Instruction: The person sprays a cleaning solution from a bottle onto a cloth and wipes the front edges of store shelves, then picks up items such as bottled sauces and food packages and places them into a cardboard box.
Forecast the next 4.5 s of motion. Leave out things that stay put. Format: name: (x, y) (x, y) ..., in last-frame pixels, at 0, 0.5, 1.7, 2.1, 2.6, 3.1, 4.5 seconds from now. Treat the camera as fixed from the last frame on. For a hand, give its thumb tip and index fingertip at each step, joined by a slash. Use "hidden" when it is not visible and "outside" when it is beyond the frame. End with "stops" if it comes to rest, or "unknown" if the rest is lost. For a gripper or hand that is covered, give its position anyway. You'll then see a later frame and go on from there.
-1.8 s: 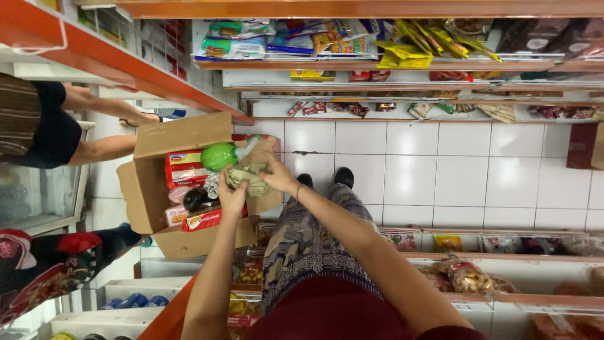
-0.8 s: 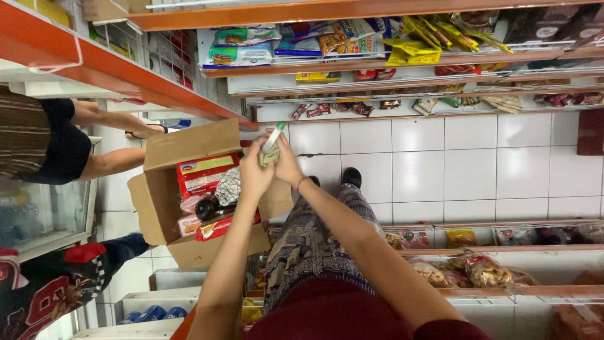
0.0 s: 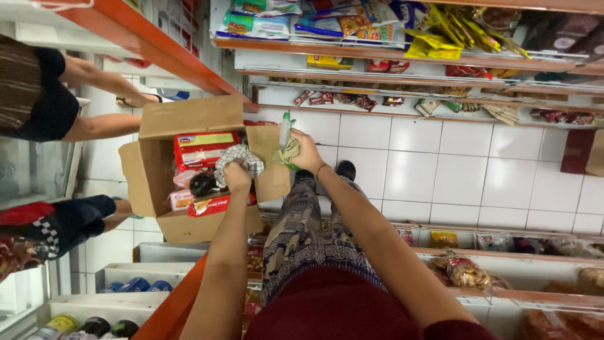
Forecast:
green spray bottle: (288, 146) (280, 165) (288, 163) (358, 141) (556, 185) outside outside
olive green cloth: (287, 153) (270, 168) (279, 160) (349, 150) (527, 186) outside outside
black and white checkered cloth: (238, 164) (243, 152) (250, 147) (375, 109) outside outside outside
black barcode scanner: (204, 185) (204, 185) (209, 159) (339, 103) (571, 148) outside outside
left hand: (244, 167)/(242, 161) (245, 156)/(240, 147) (238, 165)/(204, 162) (326, 143)/(321, 118) (494, 167)/(518, 132) outside outside
right hand: (280, 153)/(283, 137) (279, 170)/(267, 155) (276, 165)/(270, 149) (339, 147)/(344, 128) (516, 178)/(535, 168) outside outside

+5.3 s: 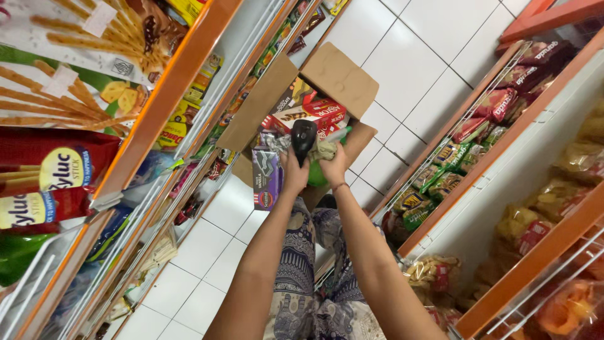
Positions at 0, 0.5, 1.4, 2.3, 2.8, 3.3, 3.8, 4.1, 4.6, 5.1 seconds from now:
green spray bottle: (319, 168) (334, 164) (352, 163) (337, 191) (295, 273) (168, 321) outside hidden hidden hidden
olive green cloth: (324, 150) (347, 157) (370, 164) (360, 196) (350, 265) (311, 250) (222, 234) (153, 221) hidden hidden
black and white checkered cloth: (276, 144) (292, 136) (294, 144) (266, 226) stops
black barcode scanner: (303, 137) (319, 132) (334, 140) (312, 200) (294, 248) stops
left hand: (307, 158)/(295, 141) (324, 154)/(304, 134) (327, 164)/(319, 137) (334, 194)/(326, 160) (312, 260)/(250, 204) (222, 314)/(113, 301) unknown
right hand: (320, 155)/(330, 137) (342, 161)/(347, 148) (363, 161)/(371, 150) (342, 196)/(340, 173) (322, 288)/(274, 262) (304, 286)/(262, 252) (210, 277)/(170, 250) (120, 287)/(90, 216) unknown

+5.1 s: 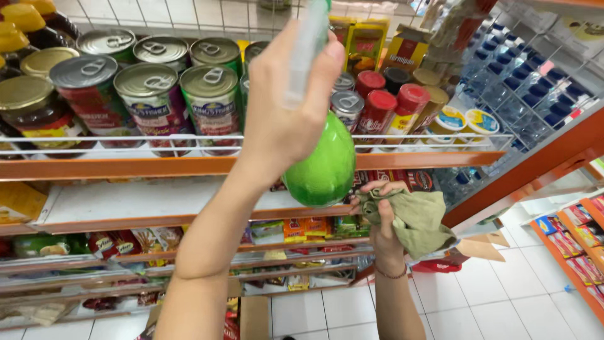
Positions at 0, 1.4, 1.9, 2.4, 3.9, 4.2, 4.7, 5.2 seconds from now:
green spray bottle: (319, 151) (403, 152) (283, 143) (118, 160) (113, 229) (141, 224) (152, 224) (159, 232)
olive green cloth: (415, 220) (435, 211) (356, 194) (258, 187) (146, 183) (168, 192) (175, 207) (172, 192)
black and white checkered cloth: outside outside outside outside outside outside (171, 199) (162, 205)
left hand: (334, 51)/(329, 51) (455, 91)/(437, 82) (303, 60)/(290, 58) (112, 69)/(109, 75) (104, 226)/(108, 234) (139, 224)/(138, 228) (159, 227)/(154, 230) (166, 234)/(165, 238)
right hand: (381, 200)/(383, 193) (400, 183)/(409, 180) (310, 174)/(320, 166) (214, 174)/(222, 164) (140, 195)/(137, 189) (168, 199)/(165, 189) (182, 207)/(177, 197) (176, 198)/(172, 189)

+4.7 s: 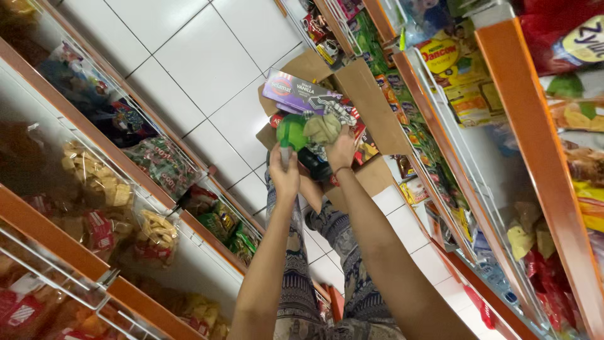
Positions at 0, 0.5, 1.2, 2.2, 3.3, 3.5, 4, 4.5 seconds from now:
green spray bottle: (292, 134) (281, 141) (255, 116) (294, 140) (378, 216) (373, 220) (363, 213) (363, 213)
olive green cloth: (323, 129) (349, 127) (407, 138) (484, 263) (438, 317) (435, 321) (432, 302) (336, 232)
black and white checkered cloth: (332, 111) (319, 123) (336, 121) (414, 198) (421, 269) (419, 277) (404, 264) (283, 208)
left hand: (293, 153)/(284, 142) (285, 160)/(277, 155) (285, 147)/(277, 133) (303, 172)/(302, 154) (379, 207)/(376, 202) (380, 210)/(375, 203) (364, 206)/(362, 193) (274, 203)/(271, 187)
right hand: (326, 141)/(340, 127) (343, 139)/(354, 124) (380, 143)/(412, 135) (438, 216)/(464, 232) (419, 300)/(445, 308) (418, 304)/(442, 314) (411, 288)/(422, 292) (335, 252)/(342, 234)

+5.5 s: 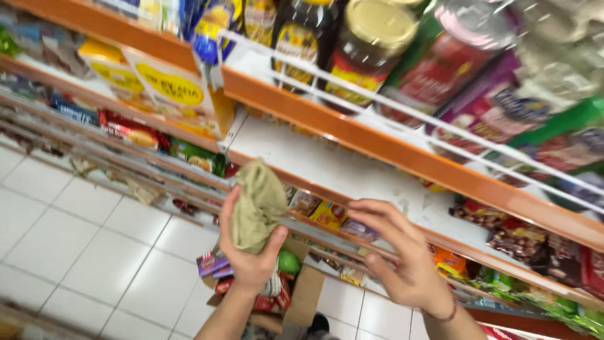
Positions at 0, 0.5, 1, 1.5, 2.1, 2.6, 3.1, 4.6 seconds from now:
olive green cloth: (257, 206) outside outside outside outside outside outside outside
left hand: (284, 227)/(237, 186) outside outside outside outside outside outside unknown
right hand: (365, 255)/(353, 214) outside outside outside outside outside outside outside

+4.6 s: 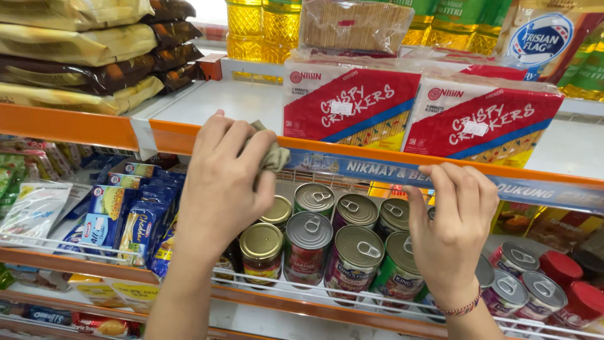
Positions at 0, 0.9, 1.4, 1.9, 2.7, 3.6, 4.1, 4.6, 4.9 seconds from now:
olive green cloth: (266, 151) (342, 162) (228, 148) (402, 159) (499, 156) (551, 159) (338, 163) (176, 307) (183, 328)
left hand: (270, 171)/(278, 136) (329, 206)/(347, 175) (232, 185)/(233, 147) (384, 197)/(405, 165) (518, 186)/(546, 151) (559, 186)/(582, 150) (323, 182)/(345, 150) (178, 331)/(155, 325) outside/(175, 333)
right hand: (413, 191)/(429, 171) (420, 193)/(414, 171) (409, 187)/(407, 162) (452, 194)/(468, 184) (559, 198)/(585, 153) (582, 214)/(592, 158) (516, 243)/(510, 179) (195, 321)/(193, 285) (198, 308)/(190, 321)

